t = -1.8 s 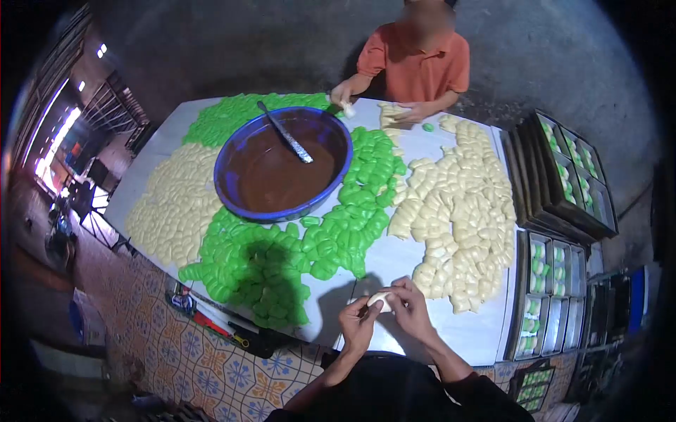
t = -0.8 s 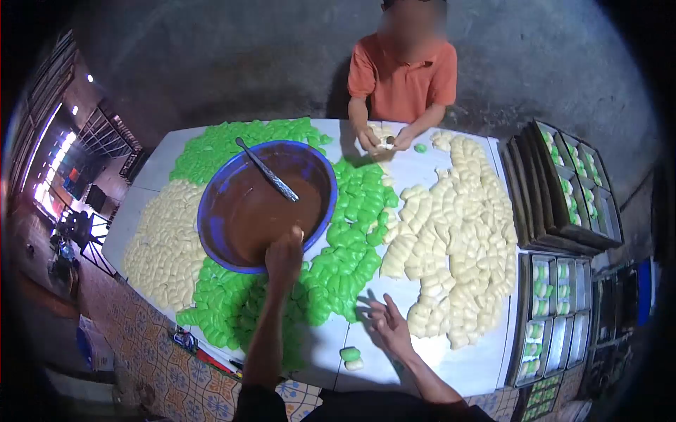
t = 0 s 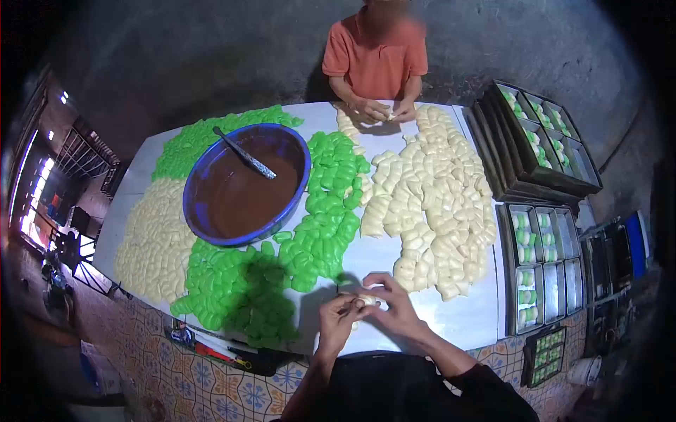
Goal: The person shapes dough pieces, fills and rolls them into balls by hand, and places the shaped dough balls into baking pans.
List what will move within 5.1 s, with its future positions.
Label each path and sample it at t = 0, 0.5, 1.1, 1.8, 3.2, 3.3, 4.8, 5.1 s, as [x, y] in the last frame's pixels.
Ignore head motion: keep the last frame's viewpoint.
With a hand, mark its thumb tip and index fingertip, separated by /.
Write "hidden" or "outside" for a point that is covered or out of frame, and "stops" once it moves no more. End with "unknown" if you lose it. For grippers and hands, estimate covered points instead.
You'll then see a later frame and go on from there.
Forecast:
cream dough piece: [367, 301] [341, 313] [339, 307] [552, 279] hidden hidden hidden hidden
green dough ball: hidden hidden [342, 322] [543, 286] hidden hidden hidden hidden
cream dough ball: [348, 326] [348, 326] [345, 332] [538, 286] hidden hidden hidden hidden
green dough piece: hidden [394, 310] [394, 310] hidden [389, 319] [390, 320] [373, 300] [390, 324]
left hand: [360, 301]/[363, 301] [326, 323]/[318, 312] [311, 319]/[311, 315] [426, 318]/[416, 304] [392, 321]/[385, 318] [391, 320]/[388, 317] [373, 309]/[369, 293] [383, 317]/[383, 315]
right hand: [366, 304]/[363, 296] [339, 318]/[327, 300] [346, 335]/[326, 307] [543, 287]/[549, 278] [398, 311]/[389, 303] [398, 310]/[386, 296] [384, 311]/[381, 297] [400, 322]/[396, 310]

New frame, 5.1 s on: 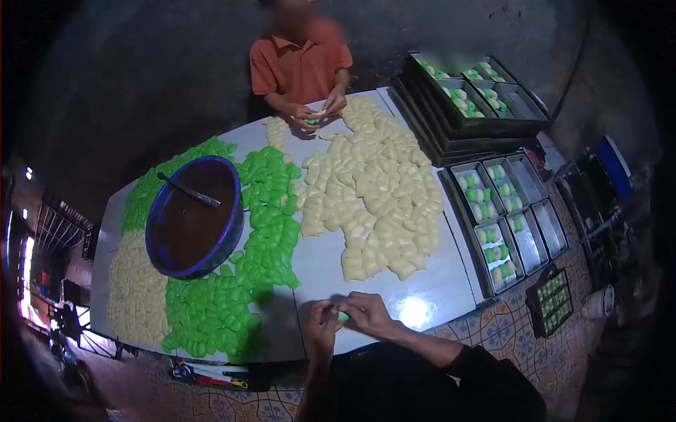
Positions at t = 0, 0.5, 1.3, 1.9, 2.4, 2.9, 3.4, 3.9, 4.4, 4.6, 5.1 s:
green dough piece: [343, 314] [368, 309] stops
cream dough piece: hidden hidden [427, 336] [399, 301] [402, 299] [347, 300] [310, 301] [203, 212] [292, 254] [304, 266] [337, 298]
cream dough piece: hidden hidden hidden [411, 280] [453, 288] [430, 269] stops
cream dough piece: hidden hidden hidden hidden [465, 295] [445, 290] stops
left hand: [332, 309]/[333, 307] [325, 322]/[325, 320] [404, 332]/[409, 303] [382, 297]/[379, 287] [400, 304]/[401, 297] [349, 308]/[345, 296] [302, 306]/[305, 296] [201, 205]/[212, 218] [253, 243]/[282, 243] [295, 271]/[299, 263] [337, 294]/[335, 294]
right hand: [343, 311]/[334, 300] [373, 317]/[378, 283] [425, 343]/[432, 340] [433, 286]/[436, 273] [472, 287]/[460, 276] [352, 304]/[347, 291] [298, 306]/[289, 298] [314, 272]/[312, 240] [310, 258]/[302, 260] [315, 276]/[313, 266] [341, 297]/[338, 292]

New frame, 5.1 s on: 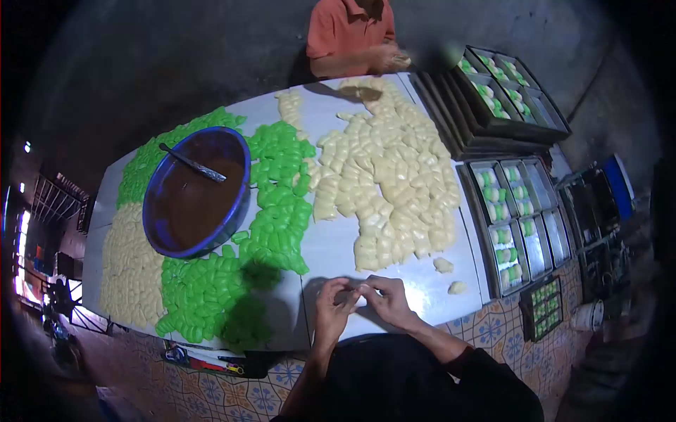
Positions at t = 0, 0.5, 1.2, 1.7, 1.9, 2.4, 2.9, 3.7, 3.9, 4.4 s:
cream dough piece: [354, 291] [373, 290] hidden hidden hidden [372, 296] stops
cream dough piece: [443, 265] [443, 265] [434, 266] [355, 292] [360, 283] [325, 296] stops
green dough piece: hidden hidden hidden hidden hidden [250, 257] [306, 266] [222, 184] [228, 207] [330, 261]
left hand: [356, 288]/[353, 287] [356, 293]/[356, 285] [385, 314]/[385, 289] [338, 283]/[346, 267] [312, 299]/[302, 284] [274, 283]/[246, 276] [303, 279]/[298, 263] [205, 180]/[222, 179] [217, 177]/[229, 206] [293, 260]/[314, 253]
right hand: [361, 291]/[357, 285] [380, 297]/[370, 286] [436, 276]/[435, 262] [358, 304]/[351, 279] [354, 283]/[347, 280] [255, 263]/[252, 256] [315, 271]/[322, 260] [333, 268]/[325, 225] [332, 258]/[330, 226] [349, 255]/[339, 258]

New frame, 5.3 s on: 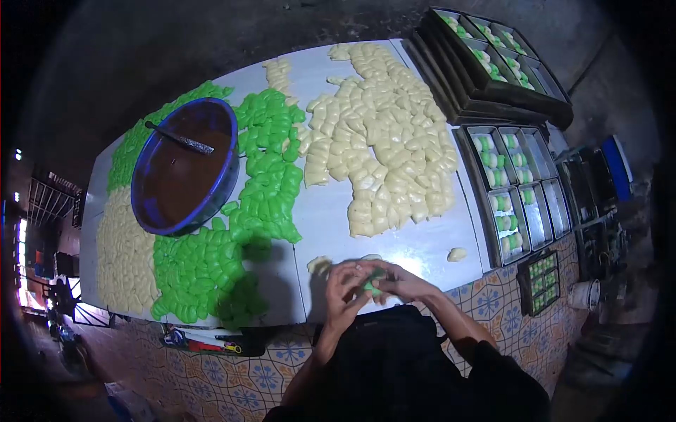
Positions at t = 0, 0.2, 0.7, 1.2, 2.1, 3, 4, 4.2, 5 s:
green dough piece: [374, 274] [374, 274] [379, 281] [540, 211] hidden hidden hidden hidden hidden
cream dough piece: [318, 264] [318, 264] [319, 263] [403, 239] [358, 253] [216, 174] [357, 270] [368, 272] [375, 263]
green dough piece: [372, 285] [365, 252] [380, 265] [545, 207] hidden hidden hidden hidden hidden
left hand: [367, 287]/[354, 268] [331, 266]/[320, 253] [313, 264]/[328, 255] [388, 235]/[405, 234] [367, 261]/[363, 253] [197, 147]/[212, 169] [355, 262]/[359, 264] [365, 275]/[358, 269] [365, 289]/[364, 272]
right hand: [372, 282]/[359, 265] [375, 258]/[361, 245] [378, 291]/[372, 268] [532, 214]/[548, 196] [368, 250]/[357, 246] [317, 227]/[316, 196] [362, 270]/[360, 262] [374, 272]/[372, 260] [452, 261]/[457, 251]

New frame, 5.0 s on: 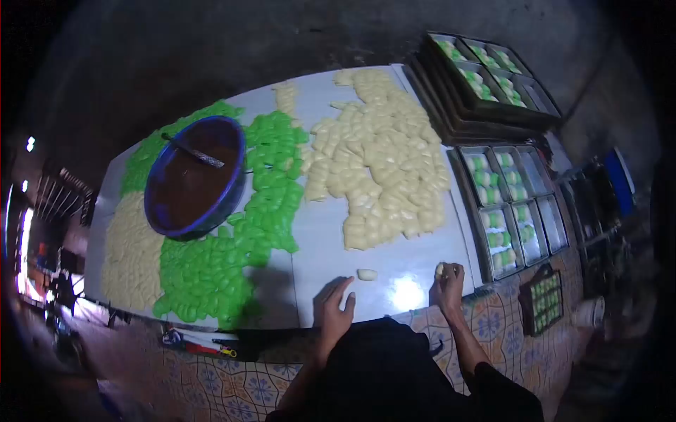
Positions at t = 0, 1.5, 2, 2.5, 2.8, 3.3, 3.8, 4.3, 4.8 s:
cream dough piece: [440, 270] hidden [413, 263] stops
green dough piece: hidden [262, 281] [322, 259] [325, 253] [301, 261] [297, 264] [319, 253] [313, 256] [216, 175]
green dough scrap: hidden hidden [381, 274] [372, 253] [368, 241] [391, 251] [439, 256] stops
left hand: [353, 295]/[353, 279] [256, 286]/[252, 281] [298, 254]/[309, 239] [322, 256]/[326, 238] [298, 263]/[298, 246] [275, 251]/[296, 247] [293, 249]/[309, 225] [305, 257]/[308, 248] [211, 163]/[214, 176]
right hand: [441, 275]/[446, 265] [417, 226]/[405, 232] [375, 279]/[373, 264] [362, 257]/[364, 238] [359, 244]/[364, 227] [390, 254]/[391, 246] [327, 261]/[324, 242] [294, 260]/[287, 248] [306, 240]/[315, 202]

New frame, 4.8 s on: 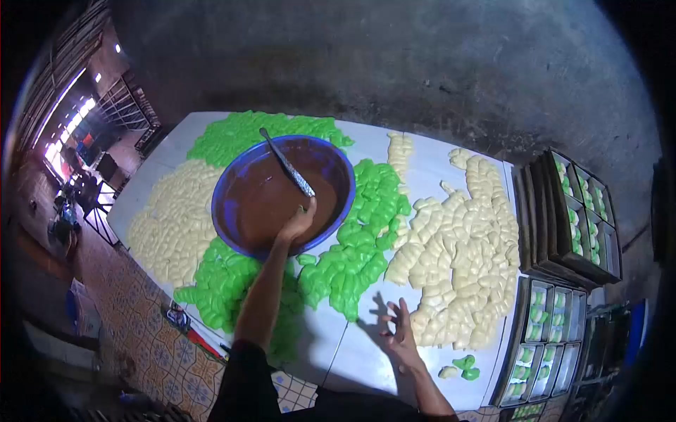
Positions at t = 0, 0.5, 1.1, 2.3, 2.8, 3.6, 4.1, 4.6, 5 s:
cream dough piece: [448, 371] [448, 371] [448, 371] [443, 370] [390, 357] [313, 228] [383, 329] [403, 368] [422, 347]
green dough piece: [307, 210] [376, 315] [406, 362] [418, 362] stops
left hand: [310, 198]/[304, 207] [345, 287]/[377, 300] [401, 360]/[403, 359] [384, 362]/[387, 360] [389, 359]/[391, 355] [309, 204]/[312, 228] [383, 342]/[383, 323] [404, 371]/[401, 363] [394, 364]/[394, 351]
right hand: [386, 341]/[403, 298] [387, 317]/[374, 311] [409, 366]/[410, 358] [436, 376]/[445, 365] [395, 348]/[389, 339] [384, 331]/[397, 300] [385, 352]/[390, 334] [411, 373]/[416, 360] [423, 359]/[424, 347]

